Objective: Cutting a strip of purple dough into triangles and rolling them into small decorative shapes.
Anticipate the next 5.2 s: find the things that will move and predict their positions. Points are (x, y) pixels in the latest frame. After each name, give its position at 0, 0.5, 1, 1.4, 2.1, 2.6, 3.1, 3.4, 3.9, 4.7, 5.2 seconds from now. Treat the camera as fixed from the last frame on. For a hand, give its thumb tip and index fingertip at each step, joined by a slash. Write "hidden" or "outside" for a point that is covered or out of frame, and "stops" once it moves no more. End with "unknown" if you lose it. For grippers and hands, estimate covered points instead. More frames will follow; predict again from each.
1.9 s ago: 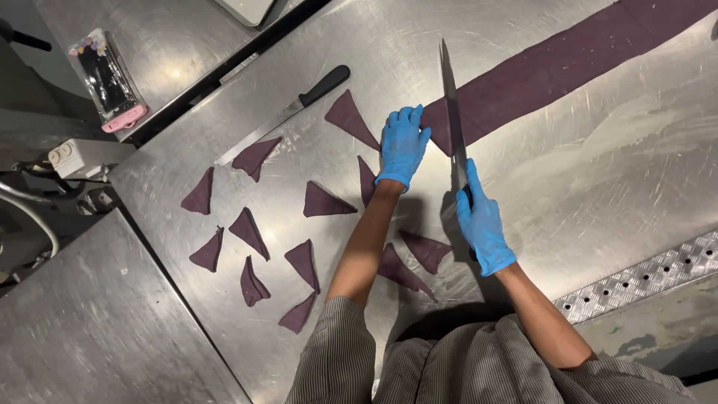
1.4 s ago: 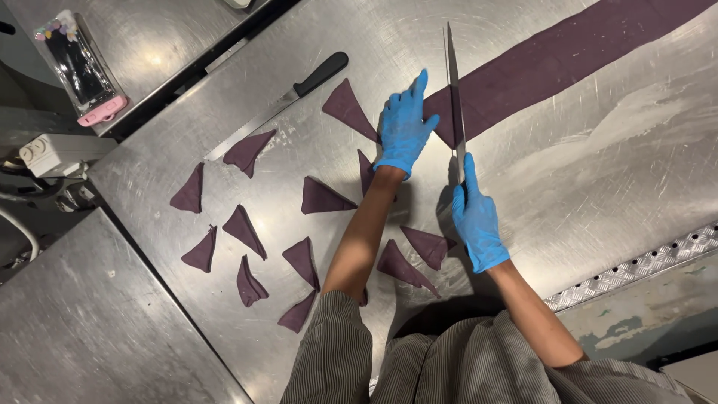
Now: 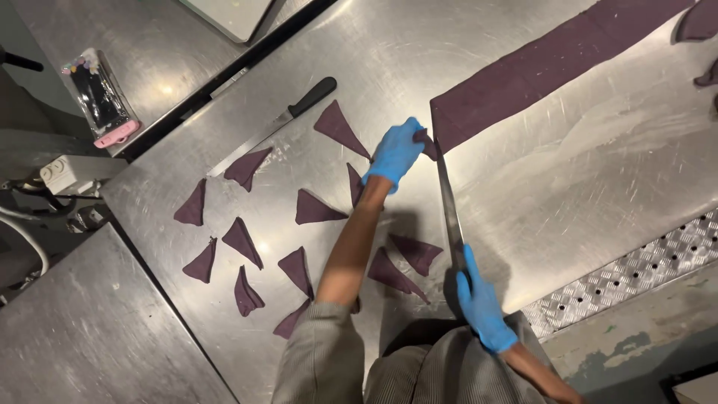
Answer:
large chef's knife: (452, 222) (552, 180) (468, 162) (465, 162) (457, 148) (470, 157) (572, 224) (590, 207) (524, 166) (466, 136) (463, 129)
purple dough triangle: (425, 143) (427, 195) (401, 184) stops
purple dough triangle: hidden hidden (460, 179) (460, 179) (462, 170) (463, 163) (452, 159) (443, 171) (372, 127) stops
left hand: (422, 140)/(419, 132) (429, 198)/(429, 173) (462, 200)/(453, 181) (445, 203)/(446, 199) (506, 121)/(499, 86) (469, 177)/(449, 167) (464, 171)/(453, 172) (444, 172)/(425, 159) (392, 148)/(364, 139) (447, 140)/(438, 113) (445, 137)/(436, 112)
right hand: (459, 273)/(472, 243) (546, 248)/(563, 218) (498, 207)/(494, 174) (495, 206)/(490, 175) (490, 200)/(484, 170) (497, 206)/(494, 175) (598, 284)/(599, 250) (611, 267)/(619, 231) (547, 226)/(553, 190) (471, 187)/(482, 154) (464, 185)/(478, 154)

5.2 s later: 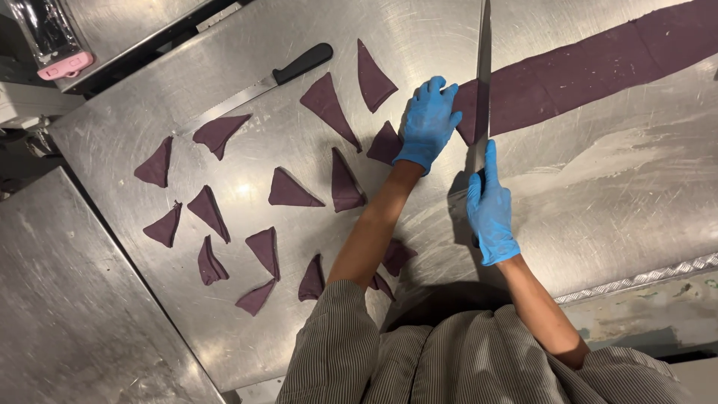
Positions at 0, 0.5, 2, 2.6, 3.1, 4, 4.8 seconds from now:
large chef's knife: (482, 112) (470, 122) (667, 184) outside (646, 134) (509, 110) (510, 109)
purple dough triangle: (467, 110) (467, 110) (486, 201) outside stops
left hand: (458, 115)/(452, 84) (538, 92)/(548, 46) (489, 209)/(482, 188) outside (520, 161)/(501, 140) (477, 147)/(473, 142) (526, 70)/(507, 39)
right hand: (474, 176)/(496, 143) (457, 186)/(478, 156) (601, 251)/(641, 230) outside (659, 190)/(671, 150) (535, 165)/(535, 129) (534, 160)/(533, 124)

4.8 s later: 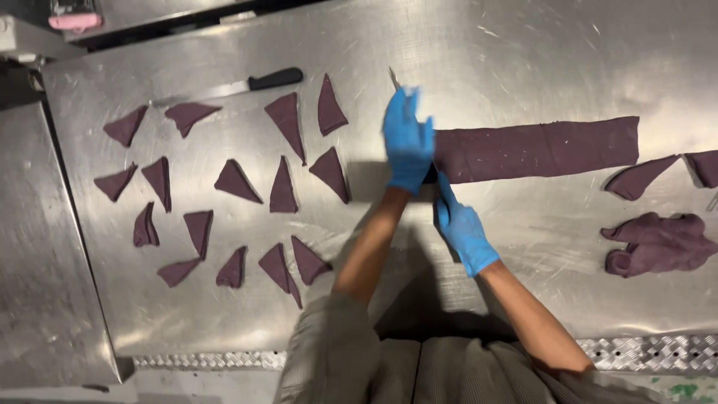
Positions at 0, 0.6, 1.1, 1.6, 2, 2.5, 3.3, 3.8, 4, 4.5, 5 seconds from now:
large chef's knife: (427, 153) (462, 242) (506, 238) (473, 208) (447, 186) (445, 181) (455, 178) (457, 162) (435, 226) (502, 248) (507, 201)
purple dough triangle: (414, 154) (416, 151) (399, 167) (388, 156) stops
purple dough triangle: hidden hidden hidden hidden hidden (434, 166) (434, 166) (442, 169) (445, 170) (421, 236) (403, 205)
left hand: (435, 122)/(420, 92) (417, 160)/(408, 160) (392, 164)/(383, 146) (367, 202)/(350, 175) (418, 179)/(427, 148) (424, 171)/(431, 135) (518, 170)/(536, 135) (446, 145)/(446, 140) (450, 150)/(446, 146) (418, 235)/(422, 217) (420, 239)/(410, 215)
right hand: (439, 201)/(444, 170) (475, 294)/(483, 265) (503, 295)/(523, 267) (469, 264)/(489, 234) (438, 239)/(458, 211) (432, 231)/(455, 203) (432, 225)/(456, 200) (428, 214)/(460, 188) (411, 270)/(439, 246) (454, 308)/(491, 287) (508, 251)/(523, 223)

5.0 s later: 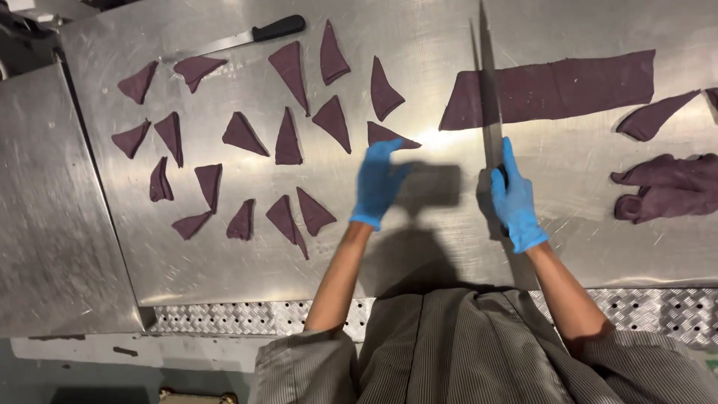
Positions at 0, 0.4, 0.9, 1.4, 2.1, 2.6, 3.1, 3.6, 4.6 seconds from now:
large chef's knife: (492, 118) (479, 96) (483, 84) (478, 72) (477, 103) (545, 188) (569, 170) (515, 106) (478, 81)
purple dough triangle: hidden (464, 107) (464, 107) (461, 99) (457, 88) (452, 90) (426, 104) (420, 63) (420, 63)
left hand: (406, 164)/(394, 138) (455, 127)/(451, 114) (452, 128)/(449, 127) (544, 42)/outside (466, 105)/(440, 81) (457, 99)/(449, 98) (434, 94)/(425, 73) (441, 97)/(432, 79) (468, 71)/(474, 39)
right hand: (496, 171)/(510, 139) (496, 146)/(500, 111) (497, 143)/(503, 108) (490, 139)/(494, 107) (489, 158)/(496, 125) (547, 241)/(563, 209) (566, 228)/(589, 195) (509, 161)/(529, 128) (462, 139)/(486, 104)

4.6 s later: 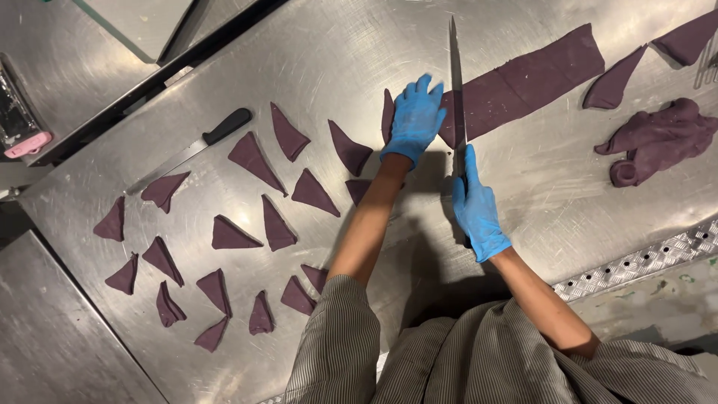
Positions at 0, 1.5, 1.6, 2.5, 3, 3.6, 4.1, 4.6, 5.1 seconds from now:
large chef's knife: (459, 126) (473, 193) (508, 181) outside (645, 82) (542, 92) (548, 77) (531, 73) (596, 159)
purple dough triangle: (448, 118) (445, 112) (442, 141) outside stops
purple dough triangle: hidden hidden hidden hidden hidden (533, 99) (533, 99) (533, 99) (511, 90)
left hand: (445, 113)/(443, 82) (442, 122)/(437, 113) (446, 148)/(437, 137) outside (565, 106)/(541, 82) (503, 129)/(509, 112) (607, 34)/outside (542, 68)/(518, 41) (512, 101)/(493, 102)
right hand: (459, 184)/(474, 146) (463, 249)/(481, 218) (487, 241)/(508, 210) outside (668, 140)/(687, 99) (570, 139)/(566, 103) (573, 141)/(570, 107) (557, 120)/(556, 85) (631, 212)/(630, 178)

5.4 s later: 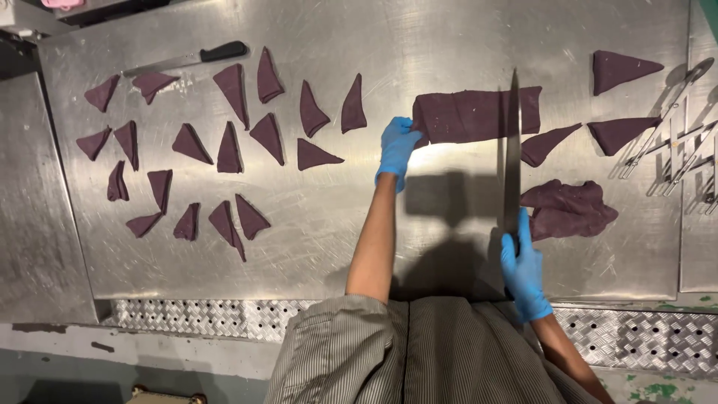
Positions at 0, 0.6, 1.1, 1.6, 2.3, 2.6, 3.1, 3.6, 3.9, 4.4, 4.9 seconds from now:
large chef's knife: (513, 180) (430, 124) (425, 121) (455, 126) (663, 163) outside outside outside outside (658, 119) (505, 48)
long purple dough strip: (478, 114) (478, 114) (478, 114) (459, 98) (527, 76) (535, 73) (531, 74) (582, 157) (551, 160) hidden hidden
purple dough triangle: (417, 127) (350, 133) hidden hidden (464, 117) stops
lump of purple dough scraps: (567, 209) (567, 209) (567, 209) (567, 209) (567, 209) (567, 209) (567, 209) (567, 209) (519, 171) (533, 187) (560, 213)
left hand: (415, 134)/(409, 123) (367, 149)/(346, 120) (409, 105)/(417, 80) (423, 108)/(411, 103) (504, 88)/(472, 66) (516, 82)/(492, 72) (504, 73)/(485, 53) (570, 173)/(579, 128) (553, 174)/(546, 127) (566, 187)/(561, 181) (571, 247)/(575, 185)
right hand: (503, 239)/(522, 211) (427, 171)/(444, 140) (416, 165)/(435, 137) (430, 178)/(457, 153) (600, 214)/(645, 197) (649, 224)/(696, 209) (684, 243)/outside (688, 248)/outside (712, 243)/outside (637, 164)/(695, 138) (530, 79)/(534, 37)

